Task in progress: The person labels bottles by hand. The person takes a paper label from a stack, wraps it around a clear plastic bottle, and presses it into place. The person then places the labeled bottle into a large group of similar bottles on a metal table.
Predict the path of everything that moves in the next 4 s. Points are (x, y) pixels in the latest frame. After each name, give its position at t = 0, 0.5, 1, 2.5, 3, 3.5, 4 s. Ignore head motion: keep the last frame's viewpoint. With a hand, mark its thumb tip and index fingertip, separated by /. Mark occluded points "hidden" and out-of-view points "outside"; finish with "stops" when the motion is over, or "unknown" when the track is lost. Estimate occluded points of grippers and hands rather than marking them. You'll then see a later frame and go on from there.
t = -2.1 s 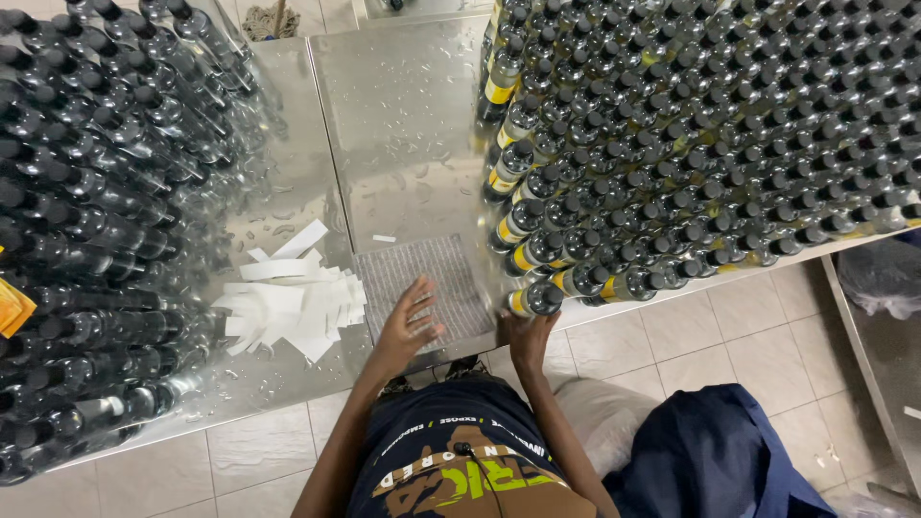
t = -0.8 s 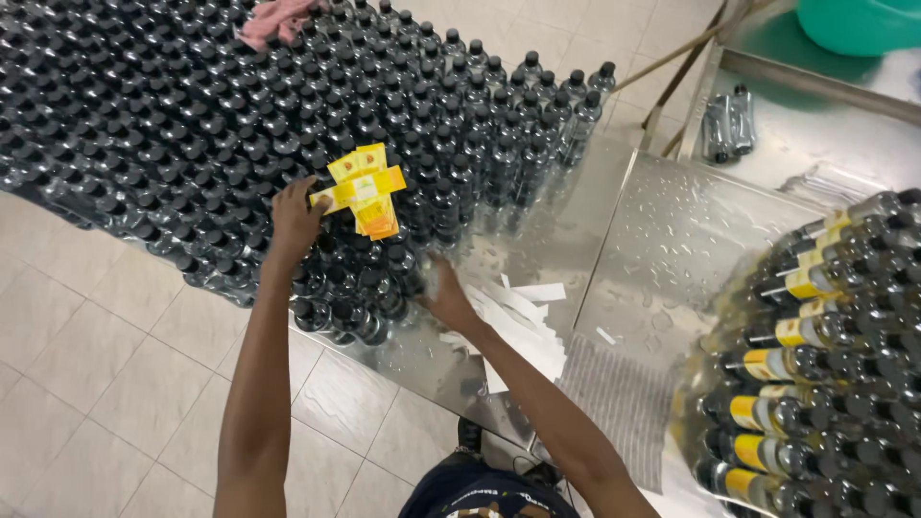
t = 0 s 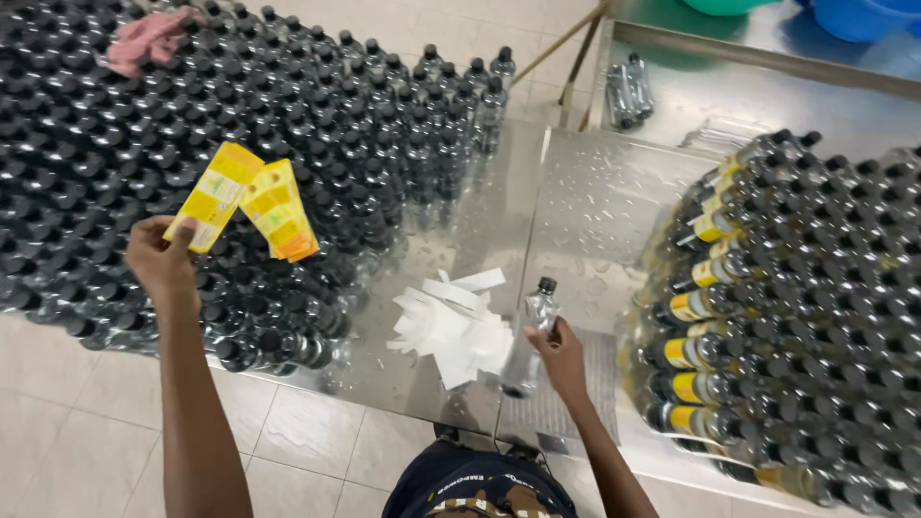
clear plastic bottle with black cap: (530, 340) (552, 372) (560, 378) (571, 378) stops
yellow paper label: (214, 196) (244, 188) (408, 244) (617, 370) (623, 372) (602, 380) (593, 368)
white label backing strip: hidden hidden hidden hidden (605, 356) (605, 425) (570, 386)
left hand: (191, 219)/(177, 221) (227, 211)/(221, 219) (389, 269)/(374, 265) (625, 372)/(622, 365) (599, 357)/(598, 346) (608, 364)/(593, 331) (549, 367)/(561, 377)
right hand: (528, 331)/(539, 339) (542, 353)/(554, 362) (569, 351)/(592, 331) (622, 388)/(627, 366) (651, 383)/(641, 383) (635, 377)/(633, 363) (626, 364)/(613, 360)

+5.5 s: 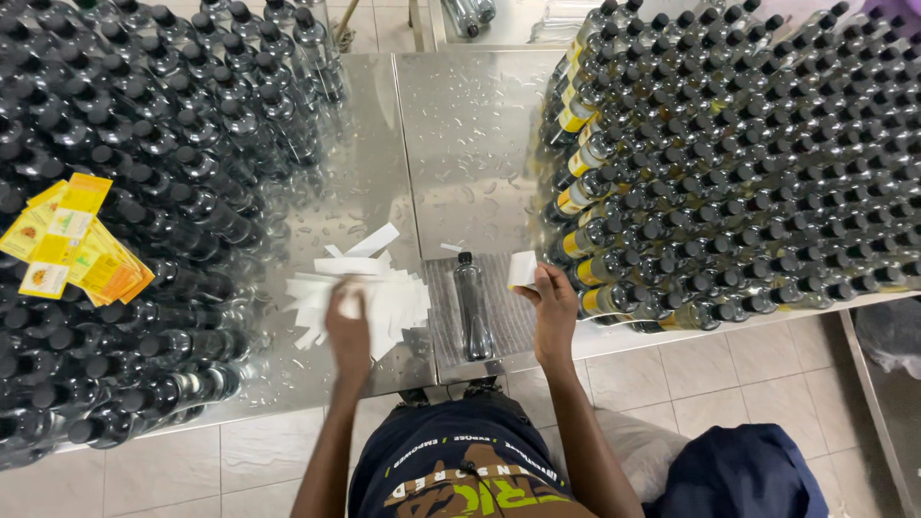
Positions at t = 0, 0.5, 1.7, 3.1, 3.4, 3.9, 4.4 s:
yellow paper label: (522, 270) (487, 276) (474, 310) stops
left hand: (365, 286)/(350, 281) (499, 293)/(489, 286) (466, 309)/(454, 315) (465, 308)/(453, 313) (465, 309)/(453, 315) (471, 302)/(454, 308) (483, 344)/(445, 314)
right hand: (542, 271)/(535, 266) (503, 282)/(496, 274) (487, 308)/(490, 311) (486, 305)/(487, 308) (486, 305)/(487, 309) (484, 307)/(487, 308) (475, 335)/(500, 314)

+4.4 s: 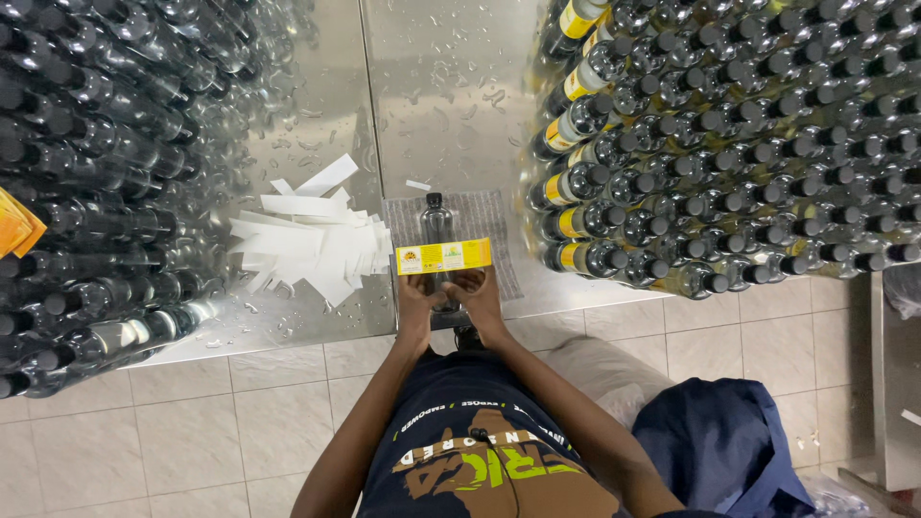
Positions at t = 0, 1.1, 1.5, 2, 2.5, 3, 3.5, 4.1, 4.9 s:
clear plastic bottle with black cap: (440, 253) (446, 295) (450, 292) (439, 277) (438, 257) (451, 267) (420, 274) (422, 274) (442, 254)
yellow paper label: (443, 256) (454, 324) (457, 359) (450, 317) (444, 282) (415, 313) (411, 305) (427, 301) (445, 268)
left hand: (451, 293)/(414, 257) (418, 216)/(433, 220) (444, 208)/(448, 216) (440, 197)/(434, 209) (403, 174)/(395, 189) (388, 205)/(426, 206) (398, 212)/(430, 222) (384, 217)/(414, 223) (430, 227)/(437, 209)
right hand: (442, 284)/(474, 259) (490, 257)/(501, 211) (456, 252)/(458, 186) (432, 243)/(446, 188) (454, 292)/(471, 234) (502, 287)/(441, 302) (449, 297)/(439, 306) (423, 315)/(461, 250) (432, 307)/(467, 242)

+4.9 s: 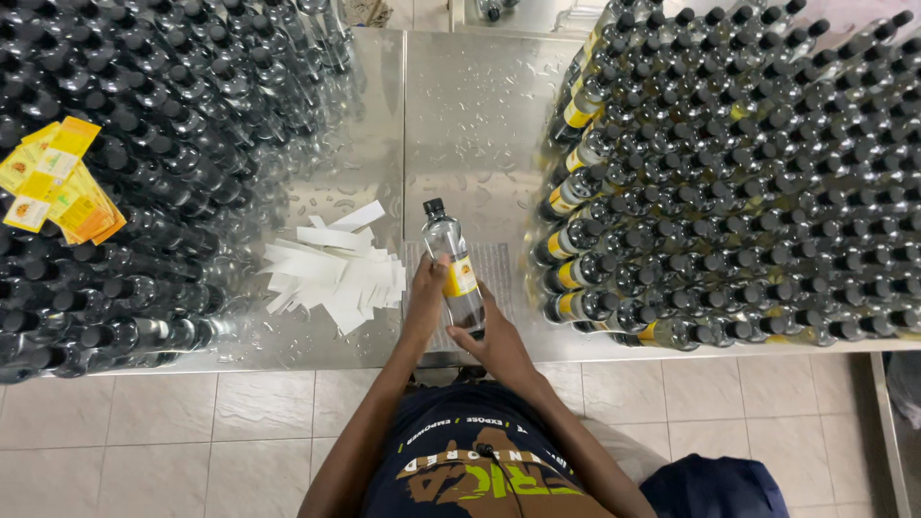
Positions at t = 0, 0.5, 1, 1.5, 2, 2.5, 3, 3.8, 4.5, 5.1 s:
clear plastic bottle with black cap: (456, 273) (512, 299) (521, 304) (518, 269) (559, 260) (571, 217) (559, 216) (553, 208) stops
yellow paper label: (459, 276) (507, 311) (518, 311) (514, 278) (550, 269) (566, 230) (550, 224) (547, 217) stops
black-capped bottle with yellow label: hidden hidden hidden hidden hidden hidden (568, 159) (568, 159) (545, 154) (656, 96)
black-capped bottle with yellow label: (578, 305) (578, 305) (578, 305) (578, 305) (584, 308) (582, 287) (584, 280) stops
left hand: (445, 261)/(452, 250) (511, 352)/(494, 277) (500, 344)/(513, 305) (522, 292)/(516, 261) (551, 286)/(549, 243) (568, 244)/(545, 199) (535, 253)/(528, 194) (199, 294)/(196, 279) (98, 203)/(84, 191) (525, 186)/(531, 170)
right hand: (439, 332)/(476, 280) (480, 341)/(504, 309) (492, 355)/(490, 334) (509, 364)/(528, 352) (553, 327)/(580, 327) (552, 303)/(566, 310) (555, 296)/(577, 303) (373, 303)/(377, 295) (556, 141)/(576, 128) (711, 54)/(726, 66)

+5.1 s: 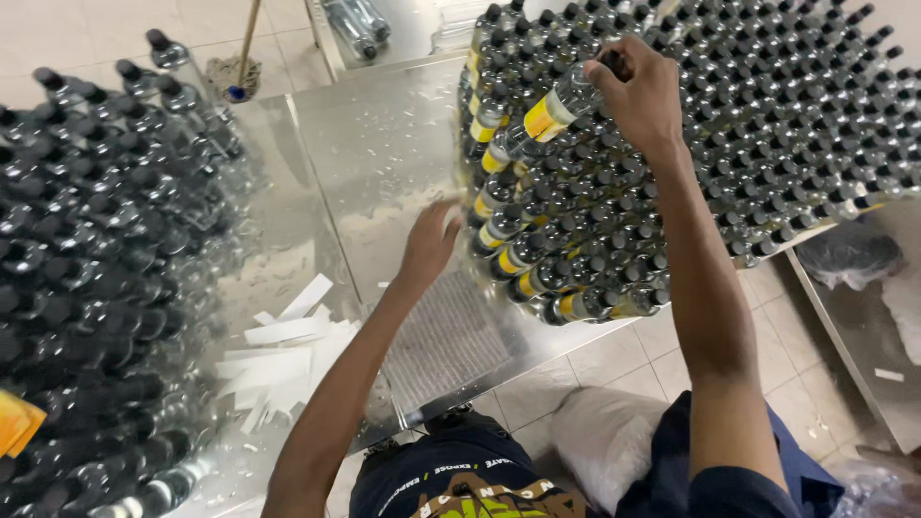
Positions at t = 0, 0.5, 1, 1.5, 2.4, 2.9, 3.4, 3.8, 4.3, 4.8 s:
clear plastic bottle with black cap: hidden hidden hidden hidden (124, 465) (363, 369) (414, 350) stops
yellow paper label: hidden hidden hidden hidden outside outside (340, 381) (416, 384) (477, 370) (492, 369)
black-capped bottle with yellow label: (554, 111) (530, 145) (508, 165) hidden hidden hidden (501, 185) stops
black-capped bottle with yellow label: (491, 197) (476, 194) (487, 173) (470, 202) stops
left hand: (463, 218)/(461, 199) (485, 178)/(480, 165) (500, 166)/(496, 148) (414, 250)/(407, 237) outside outside (332, 378)/(330, 360) (385, 370)/(398, 358) (426, 346)/(433, 342) (454, 359)/(452, 350)
right hand: (589, 63)/(604, 69) (543, 114)/(547, 107) (512, 158)/(514, 134) (471, 261)/(465, 240) (115, 499)/(95, 448) (352, 381)/(363, 360) (394, 350)/(423, 329) (422, 356)/(412, 353) (449, 365)/(456, 321) (462, 370)/(461, 340)

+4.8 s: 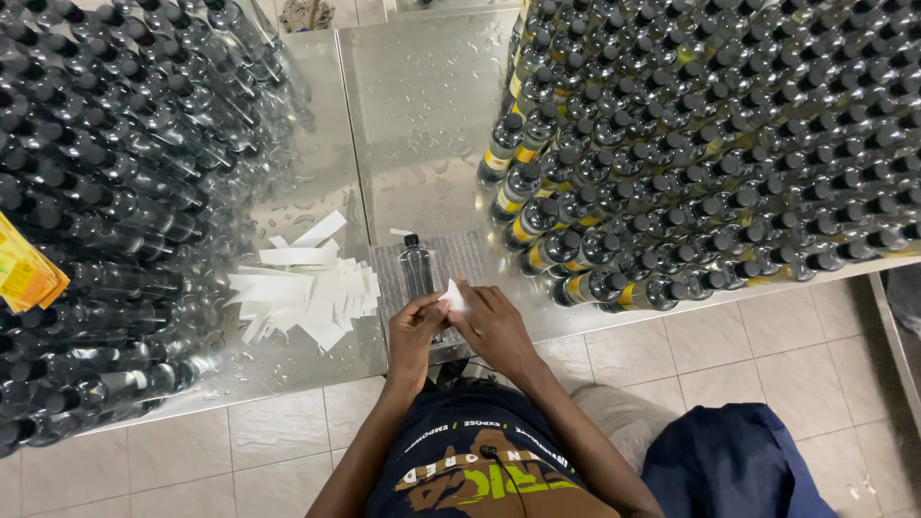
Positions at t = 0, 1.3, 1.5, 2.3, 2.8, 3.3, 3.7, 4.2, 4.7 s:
yellow paper label: (453, 296) (364, 319) (330, 353) (393, 303) (420, 297) (387, 289) (426, 260) (424, 257) (405, 265)
white label backing strip: hidden hidden hidden hidden hidden (341, 304) (286, 308) (259, 281) (259, 281)
left hand: (445, 302)/(447, 295) (277, 299)/(277, 279) (296, 301)/(284, 277) (333, 300)/(383, 300) (418, 296)/(421, 274) (304, 304)/(315, 293) (232, 306)/(232, 303) (433, 290)/(416, 259) (393, 263)/(393, 260)
right hand: (450, 313)/(455, 284) (388, 334)/(392, 331) (388, 321)/(393, 303) (422, 287)/(418, 287) (429, 291)/(425, 289) (417, 278)/(415, 282) (460, 254)/(455, 255) (445, 254)/(439, 253) (428, 271)/(420, 265)

